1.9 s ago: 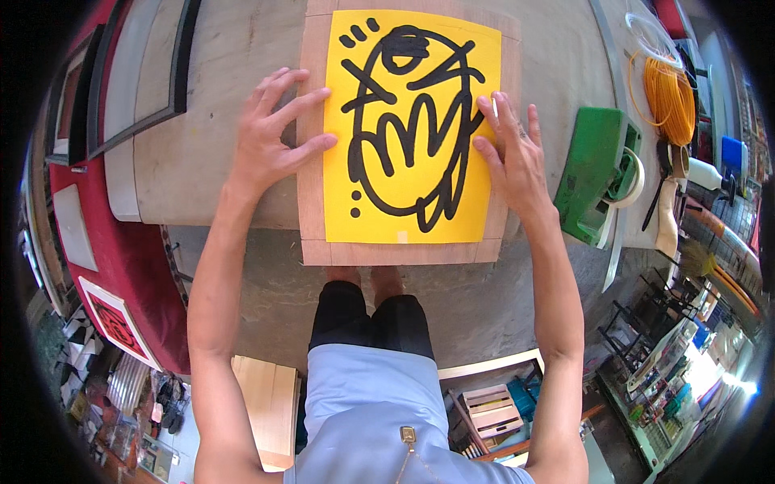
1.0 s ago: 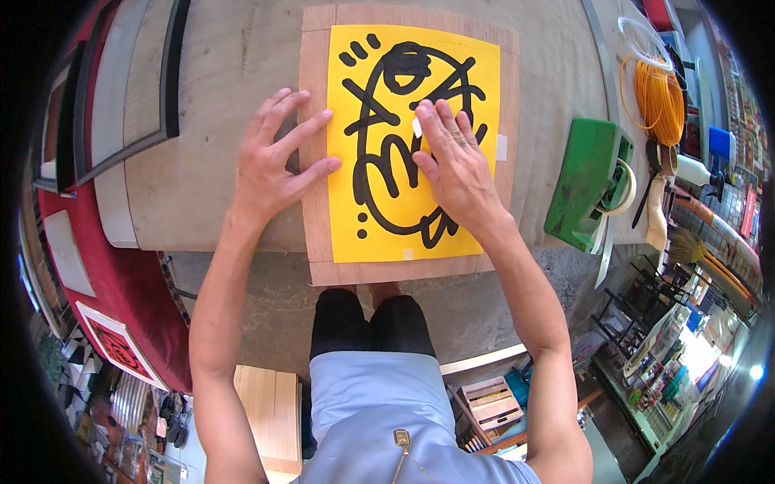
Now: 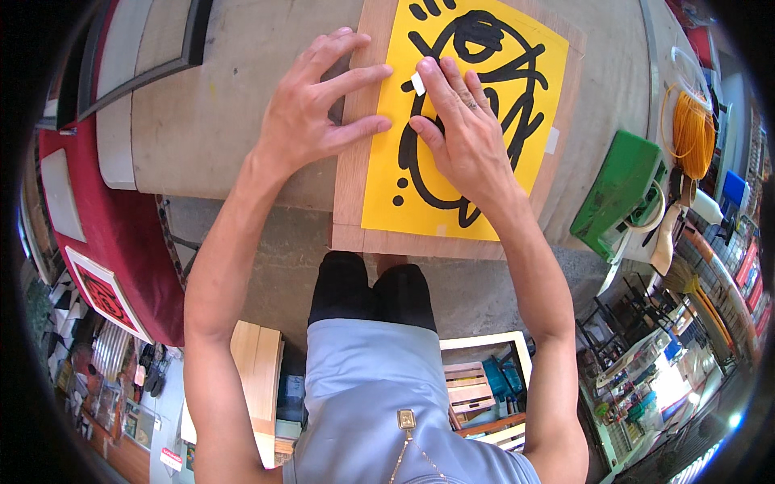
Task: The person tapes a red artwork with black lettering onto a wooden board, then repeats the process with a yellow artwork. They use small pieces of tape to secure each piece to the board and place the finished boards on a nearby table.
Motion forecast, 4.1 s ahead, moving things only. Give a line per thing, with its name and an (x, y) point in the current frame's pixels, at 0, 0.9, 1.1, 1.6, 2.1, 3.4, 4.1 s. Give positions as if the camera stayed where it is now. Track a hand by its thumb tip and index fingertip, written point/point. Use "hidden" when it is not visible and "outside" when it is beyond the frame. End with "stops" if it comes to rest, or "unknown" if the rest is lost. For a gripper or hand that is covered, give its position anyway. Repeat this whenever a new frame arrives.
small piece of masking tape: (418, 83) (397, 85) (392, 89) (368, 95) (516, 75) (404, 38) (376, 50)
left hand: (384, 122)/(386, 74) (384, 123)/(382, 67) (379, 122)/(381, 63) (375, 116)/(376, 60) (368, 105)/(379, 75) (375, 96)/(373, 44) (359, 51)/(363, 43)
right hand: (414, 120)/(415, 68) (395, 123)/(394, 70) (399, 123)/(389, 71) (397, 125)/(368, 73) (479, 98)/(504, 56) (369, 96)/(404, 21) (363, 98)/(390, 22)

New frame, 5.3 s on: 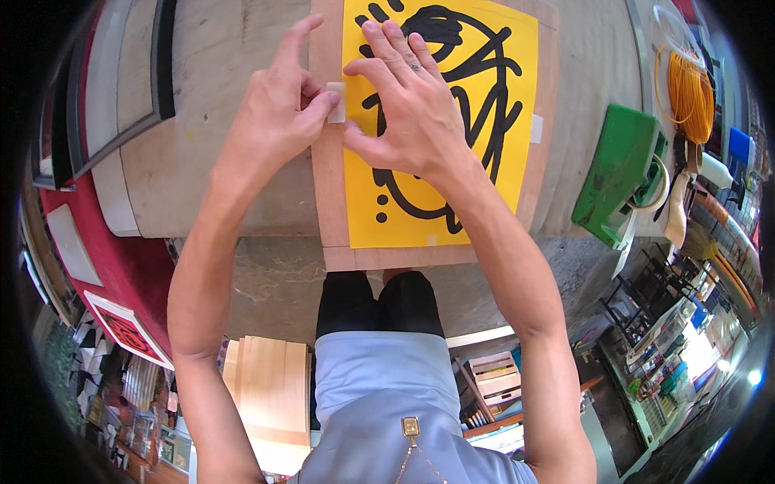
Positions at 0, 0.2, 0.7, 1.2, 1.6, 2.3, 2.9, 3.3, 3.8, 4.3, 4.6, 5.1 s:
left hand: (327, 89)/(321, 15) (326, 85)/(323, 16) (326, 84)/(322, 20) (329, 85)/(324, 20) (325, 84)/(325, 25) (325, 86)/(324, 33) (323, 89)/(321, 39) (328, 84)/(325, 41) (327, 83)/(324, 46) (326, 84)/(326, 42) (326, 82)/(329, 36) (327, 84)/(335, 37)

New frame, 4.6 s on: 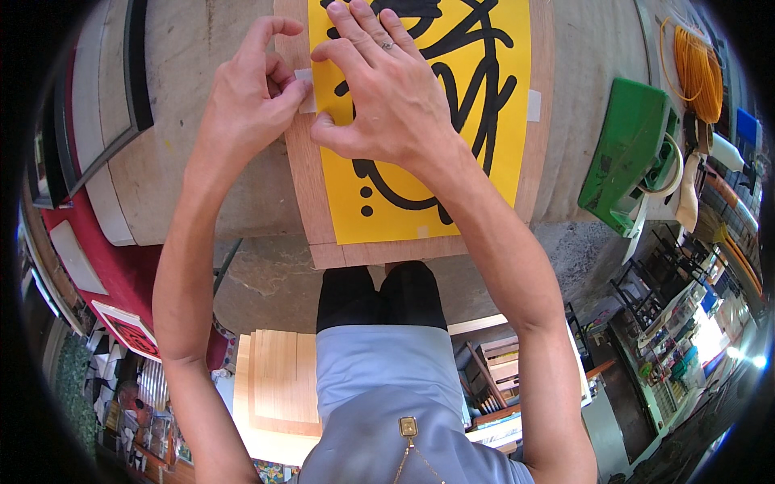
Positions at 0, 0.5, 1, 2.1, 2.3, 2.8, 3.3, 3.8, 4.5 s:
left hand: (300, 79)/(298, 30) (301, 80)/(305, 31) (303, 87)/(303, 65) (309, 69)/(296, 55) (316, 98)/(305, 74) (312, 103)/(310, 80) (317, 100)/(312, 78) (313, 105)/(309, 83) (373, 283)/(361, 270)
right hand: (319, 111)/(320, 56) (321, 110)/(331, 41) (317, 110)/(322, 54) (322, 114)/(321, 60) (324, 112)/(318, 64) (351, 75)/(325, 69) (358, 71)/(325, 73) (363, 118)/(331, 111) outside

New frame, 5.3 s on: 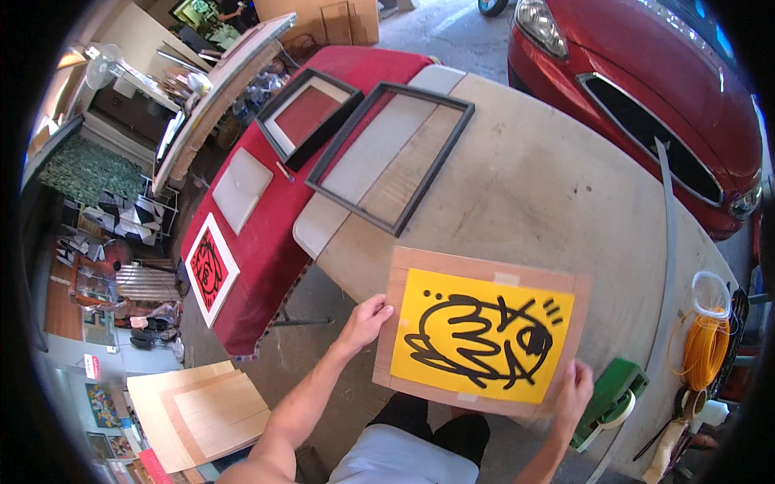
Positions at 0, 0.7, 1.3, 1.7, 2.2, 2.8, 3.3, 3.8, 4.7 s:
small piece of masking tape: (467, 397) (459, 384) hidden hidden hidden hidden hidden hidden hidden
left hand: (391, 309)/(391, 309) (433, 298)/(421, 271) (450, 322)/(443, 290) (470, 349)/(469, 313) (503, 369)/(507, 332) (505, 373)/(516, 338) (515, 379)/(532, 346) (520, 385)/(540, 350) (521, 393)/(545, 354)
right hand: (569, 362)/(570, 363) (542, 383)/(549, 385) (529, 396)/(538, 392) (525, 432)/(523, 438) (563, 444)/(580, 436) (587, 435)/(582, 427) (572, 452)/(567, 453) (561, 449)/(561, 451) (542, 378)/(545, 374)

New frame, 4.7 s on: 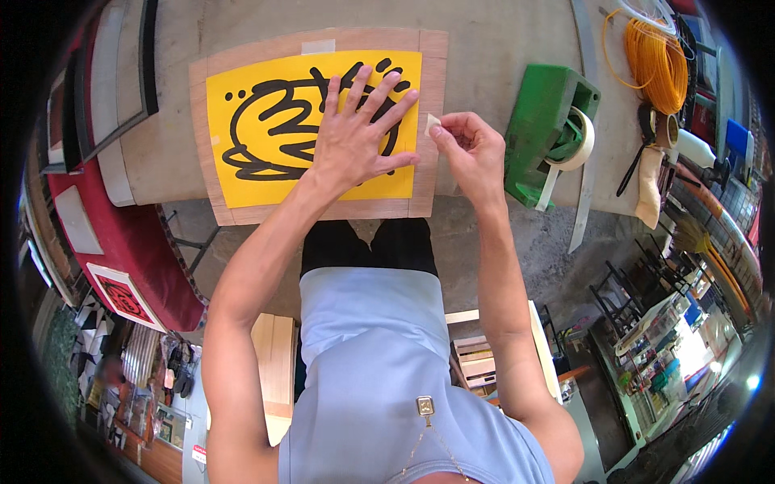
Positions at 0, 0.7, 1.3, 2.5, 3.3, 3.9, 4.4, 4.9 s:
right hand: (432, 129)/(435, 120) (428, 121)/(431, 125) (427, 122)/(433, 126) (425, 125)/(432, 130) (427, 127)/(443, 127) (422, 130)/(444, 140) (424, 135)/(447, 148) (425, 119)/(445, 132)

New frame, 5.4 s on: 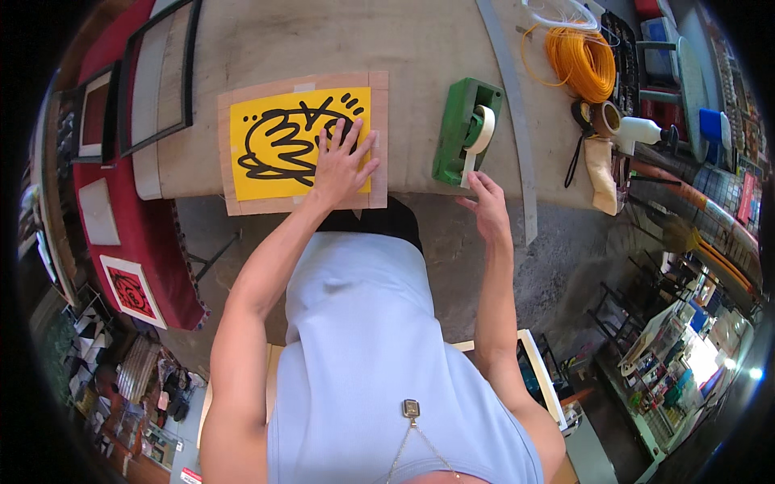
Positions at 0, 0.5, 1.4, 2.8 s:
small piece of masking tape: hidden (457, 183) (356, 200) (238, 169)
left hand: (370, 160)/(369, 132) (364, 128)/(358, 93) (355, 200)/(357, 188) (243, 177)/(233, 157)
right hand: (467, 170)/(460, 173) (455, 185)/(451, 186) (357, 202)/(352, 198) (252, 164)/(253, 153)

